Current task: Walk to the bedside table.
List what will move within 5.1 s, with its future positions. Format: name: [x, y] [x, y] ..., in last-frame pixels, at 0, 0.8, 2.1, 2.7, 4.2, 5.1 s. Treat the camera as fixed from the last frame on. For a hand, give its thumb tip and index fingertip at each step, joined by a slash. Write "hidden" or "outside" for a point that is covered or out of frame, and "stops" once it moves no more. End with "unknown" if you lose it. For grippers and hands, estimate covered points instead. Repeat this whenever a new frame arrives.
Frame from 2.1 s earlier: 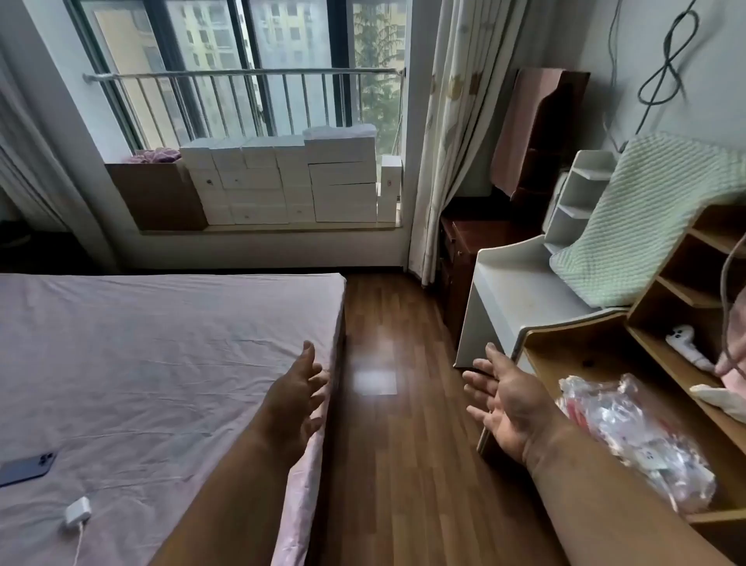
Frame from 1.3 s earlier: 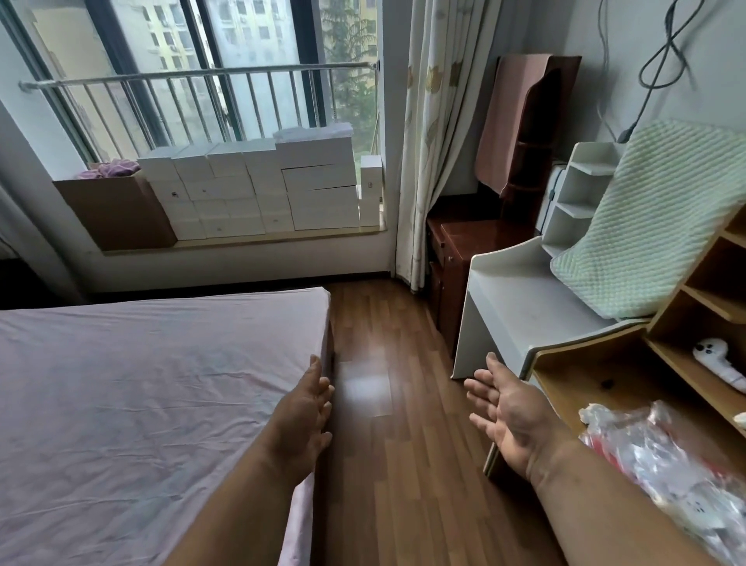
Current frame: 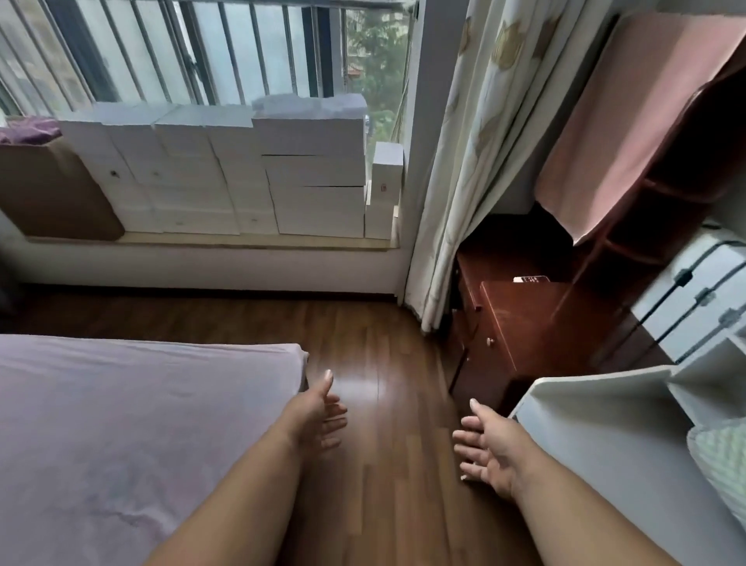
left hand: [332, 374]/[344, 403] [331, 230]/[340, 255] [222, 158]/[230, 179] [106, 173]/[116, 195] outside outside
right hand: [465, 406]/[453, 425] [419, 225]/[412, 246] [279, 140]/[278, 156] [159, 144]/[162, 162] outside outside

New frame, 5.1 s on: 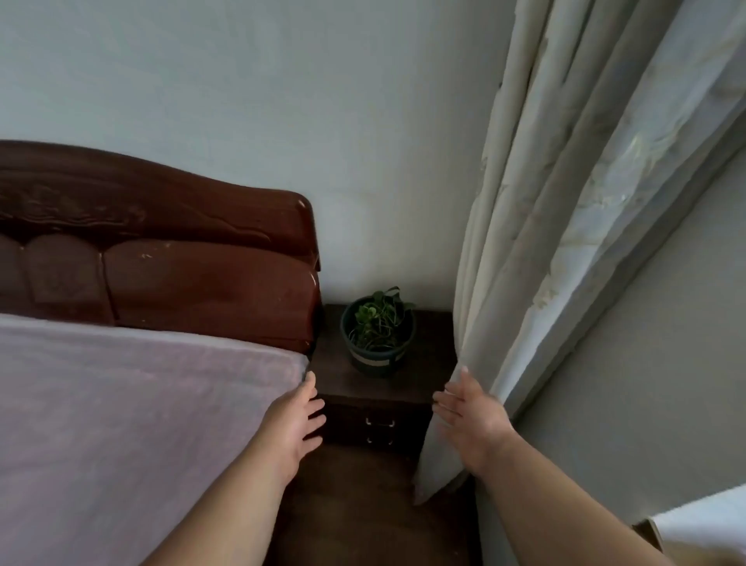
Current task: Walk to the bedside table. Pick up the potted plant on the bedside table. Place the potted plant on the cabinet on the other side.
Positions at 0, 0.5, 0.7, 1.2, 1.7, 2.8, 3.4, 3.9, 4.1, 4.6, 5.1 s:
leafy plant in a dark green pot: [378, 334] [378, 334] [378, 334] [378, 334] [381, 331] [371, 214] [387, 208] [351, 198] [313, 202] [81, 324] hidden
left hand: [312, 372]/[312, 387] [309, 308]/[309, 326] [316, 293]/[314, 308] [329, 319]/[329, 330] [347, 334]/[356, 339] [355, 224]/[345, 224] [332, 195]/[346, 214] [309, 212]/[324, 212] [273, 221]/[296, 217] outside/[40, 378] unknown
right hand: [458, 371]/[446, 388] [438, 299]/[432, 317] [438, 295]/[434, 312] [438, 326]/[431, 338] [412, 348]/[400, 345] [396, 210]/[407, 228] [415, 226]/[406, 233] [387, 207]/[370, 204] [349, 213]/[335, 213] [150, 294]/[117, 302] outside

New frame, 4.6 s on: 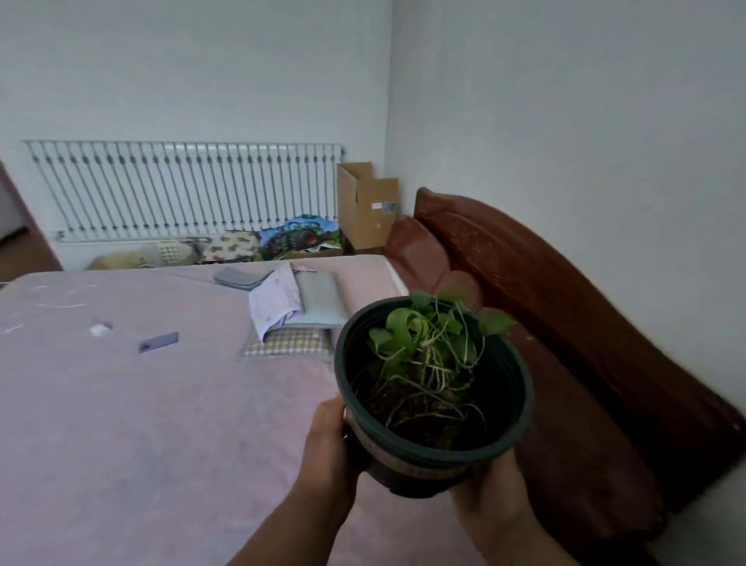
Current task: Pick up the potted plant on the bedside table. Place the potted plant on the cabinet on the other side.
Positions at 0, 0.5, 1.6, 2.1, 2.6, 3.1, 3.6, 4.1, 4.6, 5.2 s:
leafy plant in a dark green pot: [431, 391] outside hidden hidden hidden hidden hidden hidden hidden hidden
left hand: [354, 396]/[385, 403] outside unknown
right hand: [487, 415]/[462, 395] [84, 425]/[57, 421] unknown

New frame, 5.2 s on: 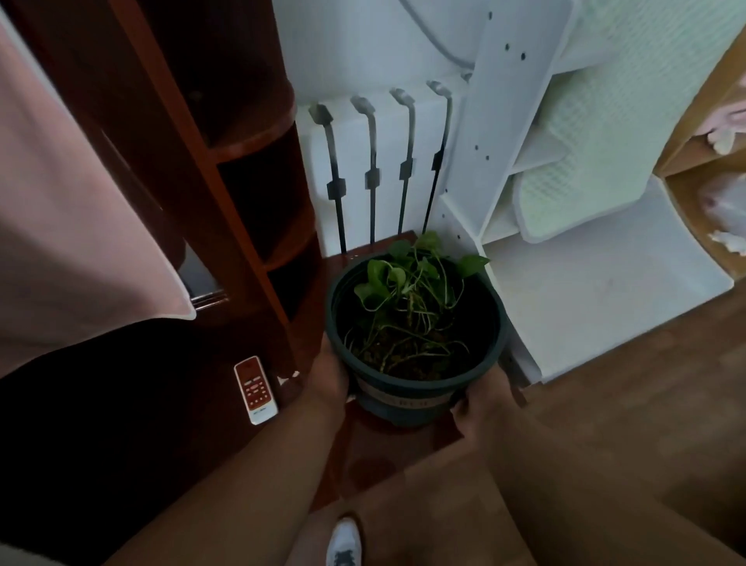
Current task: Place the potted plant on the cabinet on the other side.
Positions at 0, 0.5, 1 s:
left hand: [330, 320]/[358, 332] [329, 344]/[342, 346] [323, 338]/[343, 337]
right hand: [470, 344]/[457, 353] [466, 361]/[451, 356] [478, 365]/[462, 361]

